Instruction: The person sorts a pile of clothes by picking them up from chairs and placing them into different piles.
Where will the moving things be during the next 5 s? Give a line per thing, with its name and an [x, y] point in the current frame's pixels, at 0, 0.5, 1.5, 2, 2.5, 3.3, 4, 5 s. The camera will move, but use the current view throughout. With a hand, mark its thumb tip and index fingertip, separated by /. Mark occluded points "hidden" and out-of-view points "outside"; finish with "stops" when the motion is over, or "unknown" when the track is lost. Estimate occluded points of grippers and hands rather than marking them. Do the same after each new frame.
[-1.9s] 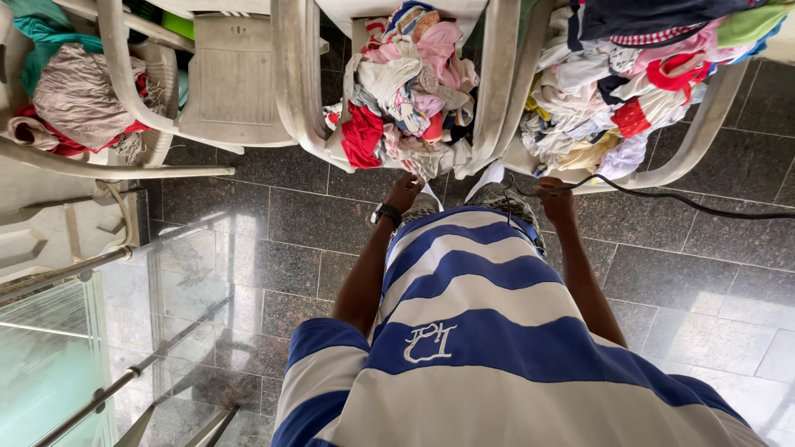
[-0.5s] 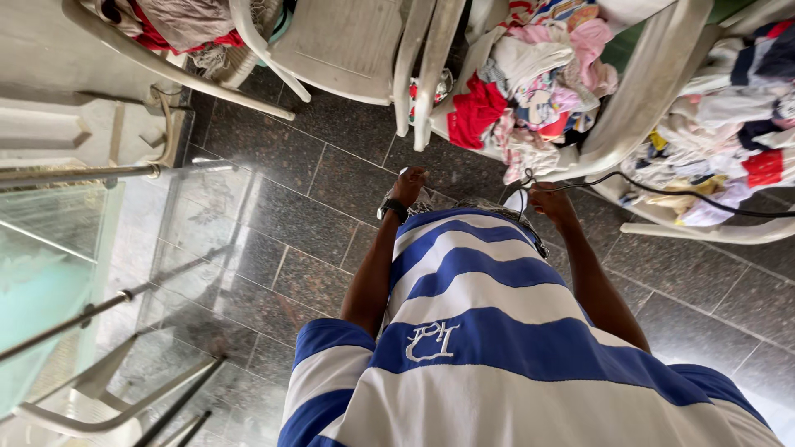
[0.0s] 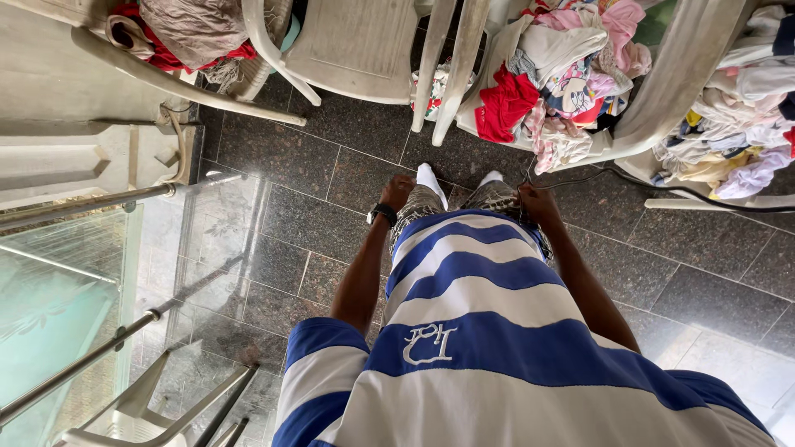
white dress with red flowers: [432, 92] [432, 92] [432, 92] [432, 92] [461, 83] [484, 126] [496, 163] [529, 177]
left hand: [414, 178]/[413, 174] [443, 166]/[436, 163] [455, 175]/[453, 173] [470, 175]/[466, 182] [468, 171]/[465, 174] [466, 180]/[462, 175] [475, 171]/[482, 156] [503, 161]/[504, 154]
right hand: [513, 188]/[513, 189] [487, 170]/[484, 163] [462, 161]/[466, 154] [468, 169]/[473, 165] [468, 171]/[472, 169] [478, 174]/[480, 175] [486, 180]/[481, 173] [551, 241]/[558, 238]

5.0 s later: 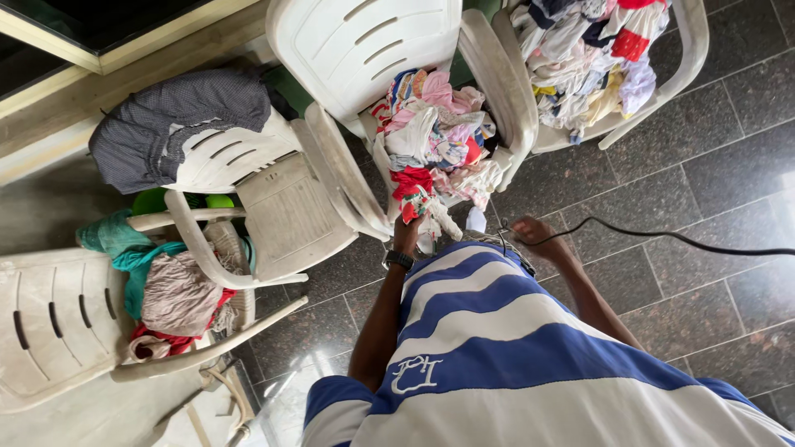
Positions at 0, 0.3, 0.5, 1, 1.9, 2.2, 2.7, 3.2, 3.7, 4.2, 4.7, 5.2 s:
white dress with red flowers: [429, 217] [462, 190] [468, 184] [494, 189] [560, 123] [605, 61] outside outside outside [574, 27] stops
left hand: [425, 212]/[423, 207] [442, 195]/[444, 182] [442, 195]/[447, 175] [453, 169]/[464, 165] [526, 102]/[524, 101] [572, 41]/[563, 38] outside [475, 187]/[472, 185] [479, 163]/[478, 163] [434, 180]/[435, 180] [398, 182]/[393, 187] [412, 172]/[380, 176]
right hand: [508, 234]/[513, 227] [485, 179]/[486, 164] [484, 189]/[483, 160] [505, 164]/[504, 155] [613, 98]/[617, 78] [676, 8]/outside outside outside outside outside [460, 145]/[456, 141] [441, 175]/[436, 163]

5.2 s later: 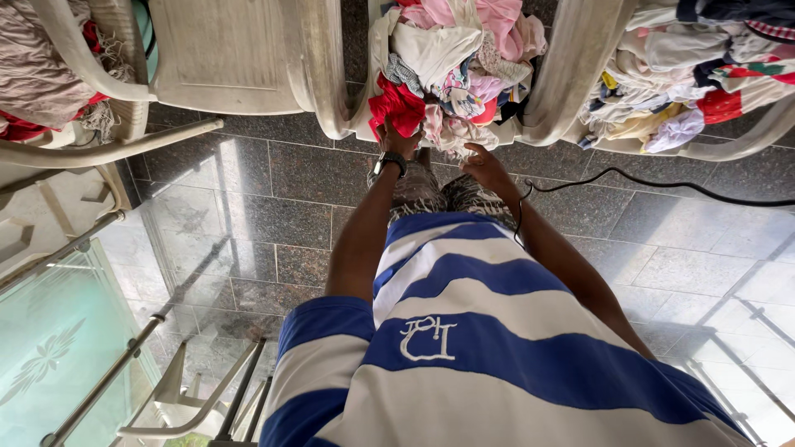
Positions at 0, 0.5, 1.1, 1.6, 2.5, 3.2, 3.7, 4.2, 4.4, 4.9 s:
red garment: [395, 108] [396, 116] [407, 129] [382, 121] [389, 145] [357, 140] hidden hidden hidden hidden
bundle of white and cartoon-print clothes: [445, 62] [445, 62] [429, 78] [433, 82] [428, 94] [438, 186] [499, 236] [536, 253] [611, 280] outside
left hand: [427, 134]/[384, 110] [427, 117]/[389, 114] [425, 136]/[422, 129] [404, 113]/[384, 118] [410, 154]/[402, 150] [392, 148]/[383, 132] [448, 204]/[451, 181] [477, 216]/[493, 191] [562, 229]/[596, 208] outside
right hand: [460, 167]/[463, 143] [436, 151]/[443, 123] [434, 134]/[441, 125] [501, 117]/[501, 118] [465, 98]/[478, 71] [498, 249]/[506, 204] [581, 260]/[600, 221] [611, 310]/[637, 254] [696, 334]/[709, 273] outside

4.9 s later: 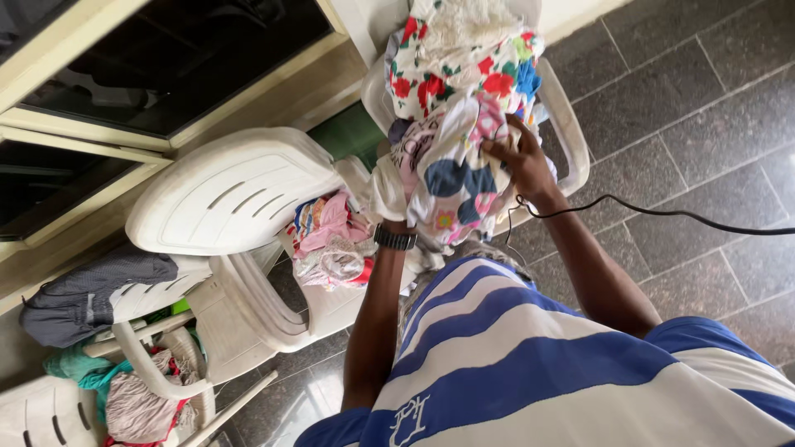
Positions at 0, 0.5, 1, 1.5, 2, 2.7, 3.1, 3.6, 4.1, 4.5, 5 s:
red garment: hidden [473, 131] [447, 140] [447, 140] [447, 140] [447, 140] [447, 140] [447, 140] [447, 140] [447, 140] hidden
bundle of white and cartoon-print clothes: [447, 168] [451, 48] [422, 56] [410, 68] [408, 71] [424, 91] hidden hidden hidden hidden hidden
left hand: [423, 163]/[411, 137] [438, 87]/[432, 96] [420, 115]/[384, 101] [416, 146]/[395, 130] [361, 285]/[360, 279] [328, 290]/[331, 284] [326, 292]/[327, 285] [334, 301]/[337, 295] [318, 299]/[321, 295] [309, 286]/[308, 281] [309, 272]/[303, 267]
right hand: [487, 145]/[504, 116] [466, 7]/outside [424, 67]/[441, 14] [425, 80]/[437, 32] [423, 72]/[436, 22] [424, 202]/[425, 180] [418, 261]/[416, 252] [423, 265]/[418, 257] [395, 272]/[397, 263] [367, 269]/[370, 256] [346, 255]/[341, 227]

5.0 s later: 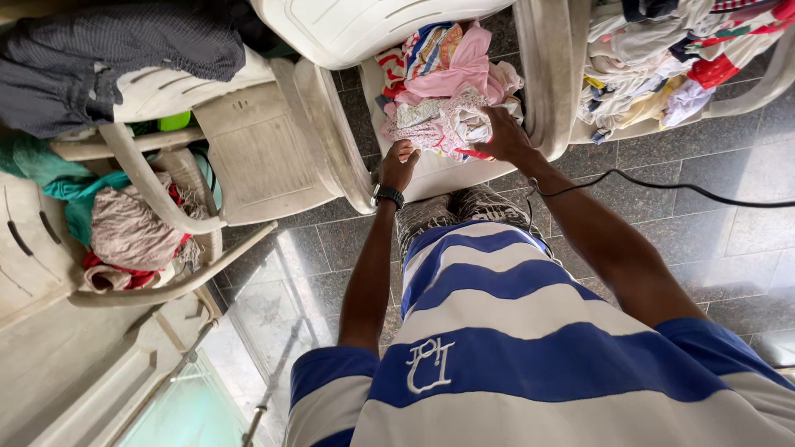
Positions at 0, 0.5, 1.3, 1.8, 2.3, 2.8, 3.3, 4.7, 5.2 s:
bundle of pink and lace clothes: [445, 112] [443, 85] [448, 135] [434, 168] [420, 171] [420, 177] [415, 184] hidden hidden
multicoloured striped garment: [432, 48] [432, 48] [432, 48] [432, 48] [432, 48] [450, 32] [439, 98] [453, 144] [431, 123]
red and white striped garment: [393, 67] [393, 67] [393, 67] [393, 67] [393, 67] [393, 67] [423, 48] [411, 125] [399, 125]
left hand: [419, 153]/[409, 142] [424, 169]/[417, 163] unknown
right hand: [475, 149]/[483, 107] [454, 121]/[449, 86] [466, 189]/[458, 160] [446, 167]/[452, 140] [465, 77]/[484, 45] [459, 78]/[475, 34] [467, 139]/[456, 119] [481, 168]/[469, 156] [445, 105]/[434, 94]

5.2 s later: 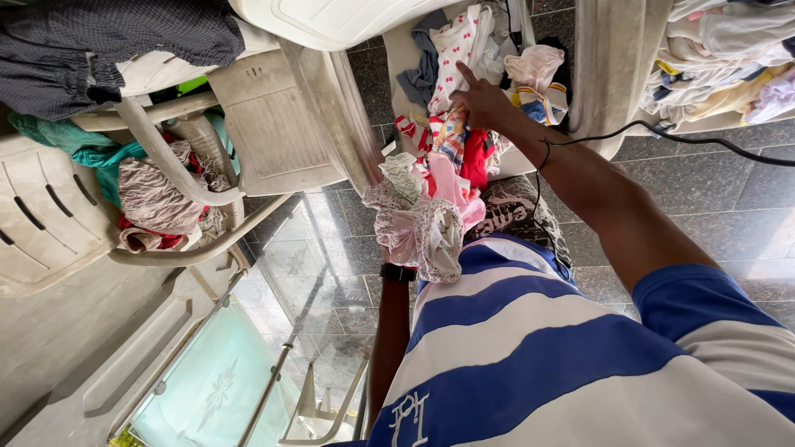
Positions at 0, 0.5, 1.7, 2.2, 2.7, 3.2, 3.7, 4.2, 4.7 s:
multicoloured striped garment: [450, 134] [449, 134] [484, 170] [523, 235] outside [695, 392] [783, 407] outside outside
red and white striped garment: [415, 134] [415, 134] [430, 144] [424, 203] [481, 338] [438, 87] stops
right hand: [467, 114]/[455, 101] [468, 131]/[459, 117] [514, 178]/[512, 158] [593, 224]/[583, 200] [683, 422]/[673, 386] [727, 403]/[735, 372] [786, 421]/outside outside outside

